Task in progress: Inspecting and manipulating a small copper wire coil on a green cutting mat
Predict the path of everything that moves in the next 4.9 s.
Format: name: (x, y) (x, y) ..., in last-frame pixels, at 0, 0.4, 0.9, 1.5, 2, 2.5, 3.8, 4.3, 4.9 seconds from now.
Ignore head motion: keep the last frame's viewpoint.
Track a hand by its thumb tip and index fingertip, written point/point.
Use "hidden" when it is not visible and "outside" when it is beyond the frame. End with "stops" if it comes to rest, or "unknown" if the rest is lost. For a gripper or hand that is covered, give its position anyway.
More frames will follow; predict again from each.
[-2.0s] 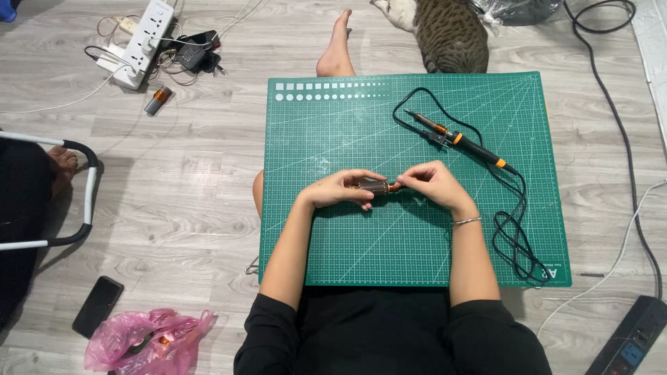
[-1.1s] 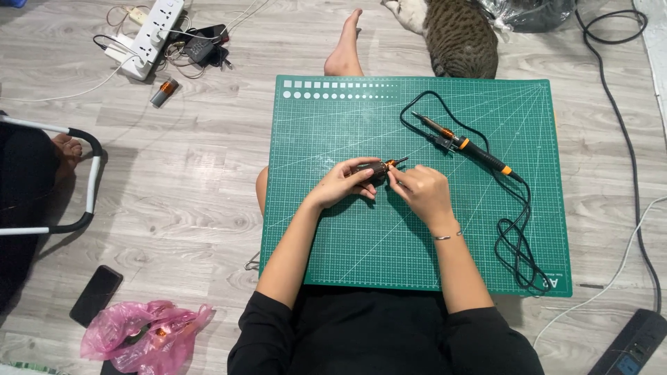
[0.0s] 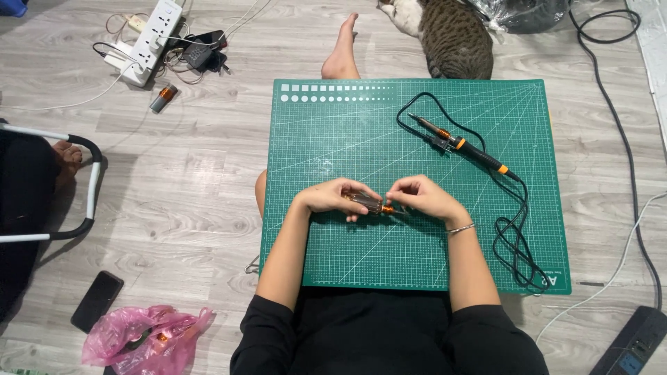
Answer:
black and orange screwdriver: (371, 204) (369, 178) (360, 163) (370, 205) (353, 160) (361, 181) (351, 159) (369, 214) (361, 169)
thin coiled copper wire: (384, 204) (388, 179) (378, 174) (385, 203) (375, 174) hidden (370, 165) (379, 210) (374, 172)
left hand: (364, 212)/(379, 199) (366, 185)/(374, 168) (353, 165)/(365, 150) (367, 211)/(379, 199) (351, 163)/(355, 144) (354, 183)/(367, 167) (344, 162)/(352, 144) (363, 221)/(375, 209) (354, 172)/(362, 155)
right hand: (389, 194)/(389, 203) (401, 180)/(399, 182) (391, 180)/(388, 190) (393, 188)/(393, 198) (394, 183)/(390, 191) (395, 179)/(393, 191) (386, 173)/(390, 183) (383, 197)/(385, 204) (383, 175)/(383, 182)

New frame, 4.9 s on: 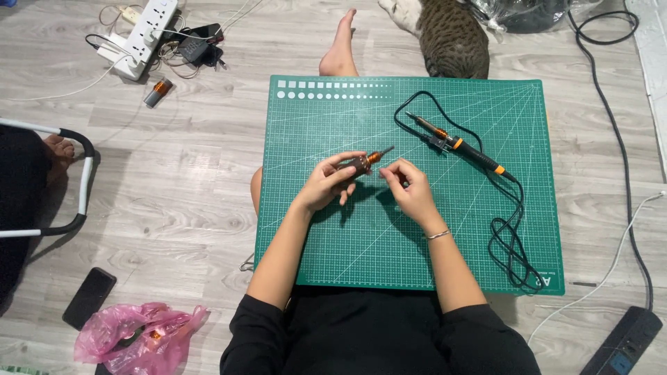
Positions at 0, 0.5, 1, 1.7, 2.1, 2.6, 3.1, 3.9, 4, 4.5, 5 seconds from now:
black and orange screwdriver: (360, 166) (367, 214) (368, 201) (363, 167) (369, 170) (370, 164) (369, 163) (370, 161) (369, 163) (381, 193) (377, 169)
thin coiled copper wire: (373, 169) (376, 214) (379, 198) (373, 165) (376, 164) (379, 161) (378, 160) (379, 158) (380, 159) (389, 191) (391, 171)
left hand: (353, 168)/(361, 151) (358, 219)/(376, 209) (365, 202)/(377, 192) (366, 178)/(366, 156) (373, 170)/(380, 163) (368, 158)/(374, 150) (365, 156)/(374, 148) (364, 155)/(373, 147) (364, 158)/(372, 151) (379, 190)/(386, 180) (381, 171)/(385, 160)
right hand: (381, 172)/(381, 178) (380, 204)/(385, 213) (385, 194)/(388, 200) (380, 164)/(381, 167) (385, 163)/(382, 164) (388, 160)/(386, 162) (388, 159)/(387, 155) (393, 162)/(388, 157) (393, 160)/(391, 154) (398, 180)/(397, 184) (400, 174)/(401, 175)

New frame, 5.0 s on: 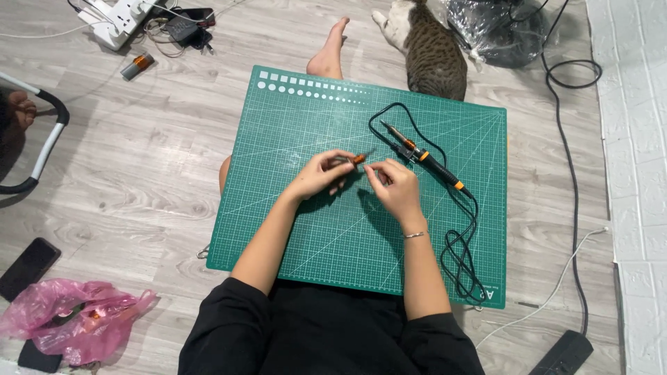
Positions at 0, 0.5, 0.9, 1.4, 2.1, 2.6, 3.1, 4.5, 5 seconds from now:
black and orange screwdriver: (346, 166) (348, 188) (349, 190) (341, 164) (348, 175) (350, 169) (348, 171) (360, 167) (360, 200)
thin coiled copper wire: (359, 168) (357, 186) (359, 189) (352, 162) (360, 172) (358, 166) (359, 168) (370, 167) (369, 198)
left hand: (349, 167)/(354, 158) (349, 186)/(357, 185) (352, 194)/(360, 189) (340, 156)/(350, 148) (354, 174)/(360, 167) (349, 161)/(356, 156) (348, 161)/(358, 155) (362, 162)/(365, 154) (361, 205)/(369, 191)
right hand: (366, 170)/(366, 172) (366, 177)/(367, 184) (367, 184)/(369, 188) (364, 168)/(362, 170) (369, 173)/(370, 176) (365, 167)/(364, 167) (372, 170)/(369, 184) (381, 168)/(376, 176) (381, 189)/(384, 195)

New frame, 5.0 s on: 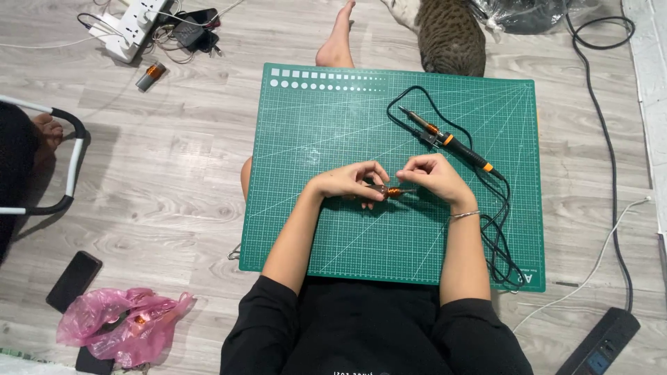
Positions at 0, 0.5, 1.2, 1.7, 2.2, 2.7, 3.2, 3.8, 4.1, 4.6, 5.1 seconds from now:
black and orange screwdriver: (377, 191) (377, 159) (381, 188) (380, 177) (381, 171) (375, 160) (382, 208) (389, 190) (373, 157) (376, 160) (380, 157)
thin coiled copper wire: (387, 187) (388, 156) (391, 185) (392, 169) (391, 162) (385, 155) (392, 201) (389, 175) (387, 160) (386, 160) (389, 155)
left hand: (379, 196)/(386, 181) (380, 155)/(386, 142) (385, 194)/(394, 180) (387, 171)/(396, 169) (382, 162)/(392, 155) (373, 154)/(380, 146) (383, 209)/(396, 182) (393, 191)/(402, 181) (372, 147)/(378, 136) (375, 152)/(381, 141) (388, 161)/(391, 145)
right hand: (399, 178)/(402, 184) (399, 154)/(396, 154) (395, 172)/(396, 180) (397, 161)/(402, 165) (396, 153)/(400, 157) (395, 162)/(397, 166) (400, 169)/(409, 185) (411, 168)/(412, 180) (401, 167)/(400, 176) (398, 170)/(397, 172) (394, 161)/(397, 160)

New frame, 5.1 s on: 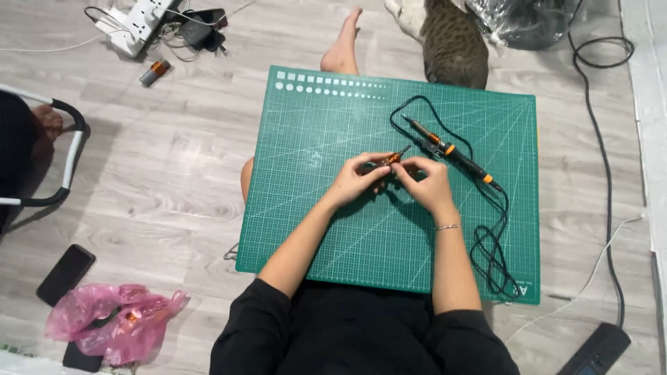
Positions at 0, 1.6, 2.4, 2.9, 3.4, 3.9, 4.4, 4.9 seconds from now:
thin coiled copper wire: (389, 165) (389, 157) (385, 153) (383, 152) (382, 152) (388, 159) (386, 158) (390, 166)
left hand: (388, 170)/(391, 155) (391, 163)/(395, 150) (385, 160)/(388, 145) (385, 156)/(387, 143) (385, 159)/(385, 142) (386, 166)/(387, 148) (384, 161)/(386, 144) (381, 167)/(389, 156)

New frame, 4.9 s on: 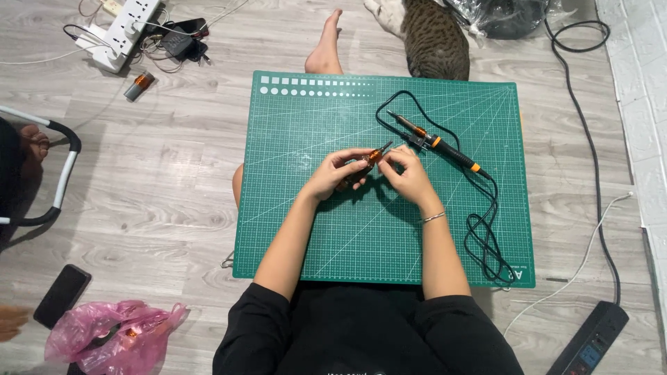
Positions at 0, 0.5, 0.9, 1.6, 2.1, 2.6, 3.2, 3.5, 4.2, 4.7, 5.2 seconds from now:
black and orange screwdriver: (364, 166) (360, 201) (349, 156) (358, 207) (357, 176) (355, 158) (363, 162) (363, 164) (359, 161) (363, 207) (356, 161)
thin coiled copper wire: (373, 161) (369, 199) (359, 153) (367, 206) (368, 170) (367, 155) (377, 158) (375, 159) (370, 159) (374, 205) (365, 158)
left hand: (364, 163)/(371, 151) (360, 208)/(370, 191) (355, 156)/(354, 141) (356, 214)/(366, 202) (360, 182)/(368, 167) (360, 163)/(365, 147) (368, 168)/(373, 147) (369, 170)/(373, 150) (355, 157)/(366, 147) (365, 210)/(378, 203) (351, 156)/(364, 148)
right hand: (379, 163)/(384, 172) (376, 192)/(380, 195) (370, 161)/(372, 163) (378, 201)/(383, 207) (370, 166)/(378, 172) (377, 160)/(382, 175) (385, 159)/(391, 176) (385, 153)/(379, 166) (385, 166)/(386, 179) (375, 204)/(388, 206) (372, 159)/(372, 161)

